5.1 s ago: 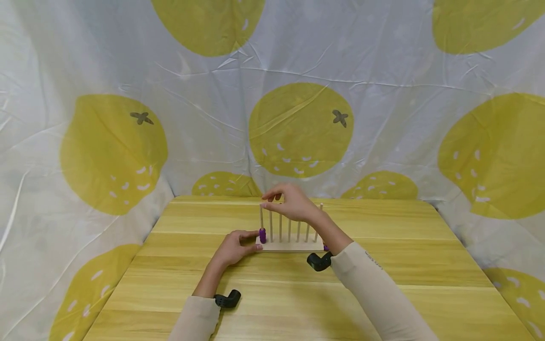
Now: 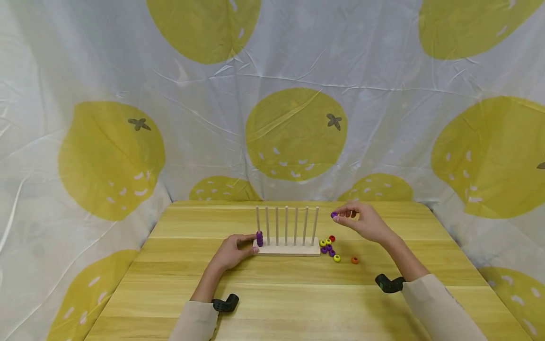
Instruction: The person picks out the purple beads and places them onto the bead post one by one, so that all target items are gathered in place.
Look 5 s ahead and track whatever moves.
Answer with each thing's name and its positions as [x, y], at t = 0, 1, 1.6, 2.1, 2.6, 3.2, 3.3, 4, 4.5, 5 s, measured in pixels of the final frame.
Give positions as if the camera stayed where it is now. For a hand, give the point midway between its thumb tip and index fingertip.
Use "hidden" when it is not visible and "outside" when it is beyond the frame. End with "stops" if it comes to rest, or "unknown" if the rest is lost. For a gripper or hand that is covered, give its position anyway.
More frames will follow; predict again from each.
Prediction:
purple bead: [334, 215] [303, 200] [278, 198] [259, 201] [257, 204] [259, 230] stops
right hand: [329, 218] [297, 203] [271, 200] [253, 203] [250, 207] [250, 207] [251, 206] [283, 198] [314, 200] [330, 213]

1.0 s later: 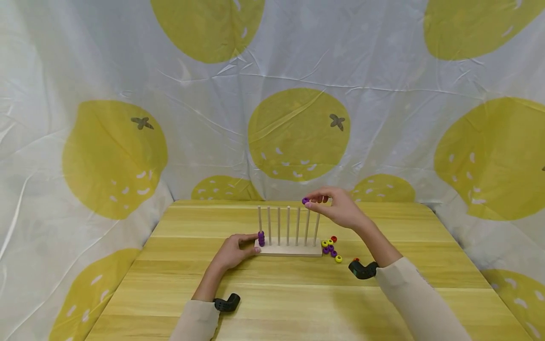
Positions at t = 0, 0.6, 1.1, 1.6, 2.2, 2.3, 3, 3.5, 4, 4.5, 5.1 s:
purple bead: [306, 201] [280, 198] [261, 201] [259, 204] [261, 230] stops
right hand: [299, 204] [273, 201] [255, 203] [252, 207] [253, 207] [254, 206] [286, 199] [317, 201] [333, 214] [333, 230] [330, 249]

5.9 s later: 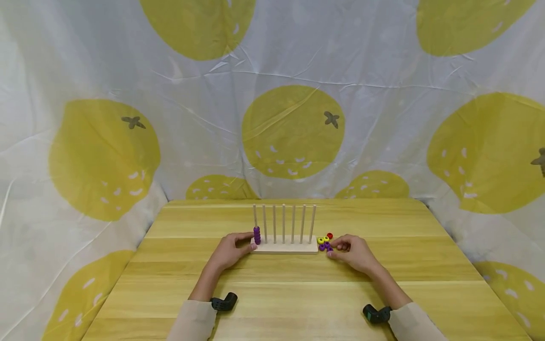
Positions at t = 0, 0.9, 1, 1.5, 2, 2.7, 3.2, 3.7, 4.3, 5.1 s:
purple bead: [330, 249] [332, 240] [333, 236] [331, 217] [324, 204] [303, 196] [285, 197] [266, 197] [256, 200] [256, 225]
right hand: [324, 251] [328, 243] [328, 240] [326, 221] [318, 208] [297, 200] [279, 202] [259, 201] [249, 204] [251, 204]

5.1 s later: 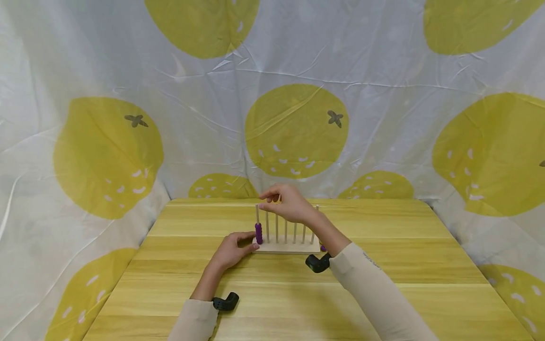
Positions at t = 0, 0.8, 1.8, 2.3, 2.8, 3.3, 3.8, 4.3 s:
right hand: [253, 204] [286, 203] [325, 216] [327, 230] [326, 241] [325, 246] stops

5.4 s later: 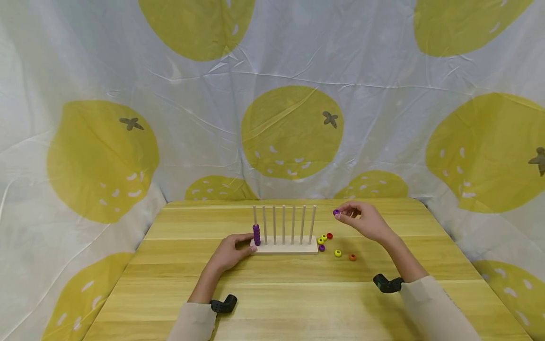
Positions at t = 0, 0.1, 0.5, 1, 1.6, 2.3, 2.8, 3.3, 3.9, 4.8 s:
purple bead: [336, 212] [335, 209] [327, 203] [309, 196] [288, 196] [266, 199] [256, 201] [254, 203] [255, 222] [255, 222]
right hand: [331, 217] [330, 214] [322, 207] [303, 200] [281, 200] [259, 202] [250, 205] [248, 207] [251, 206] [276, 201]

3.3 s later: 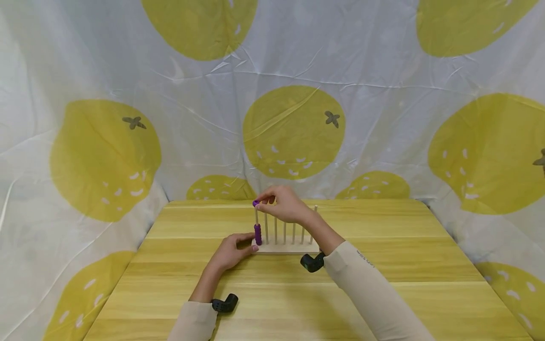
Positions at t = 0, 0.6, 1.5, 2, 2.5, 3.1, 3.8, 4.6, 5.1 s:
purple bead: [255, 203] [257, 222] stops
right hand: [250, 207] [252, 206] [277, 200] [302, 200] [326, 213] [327, 234] [321, 247] stops

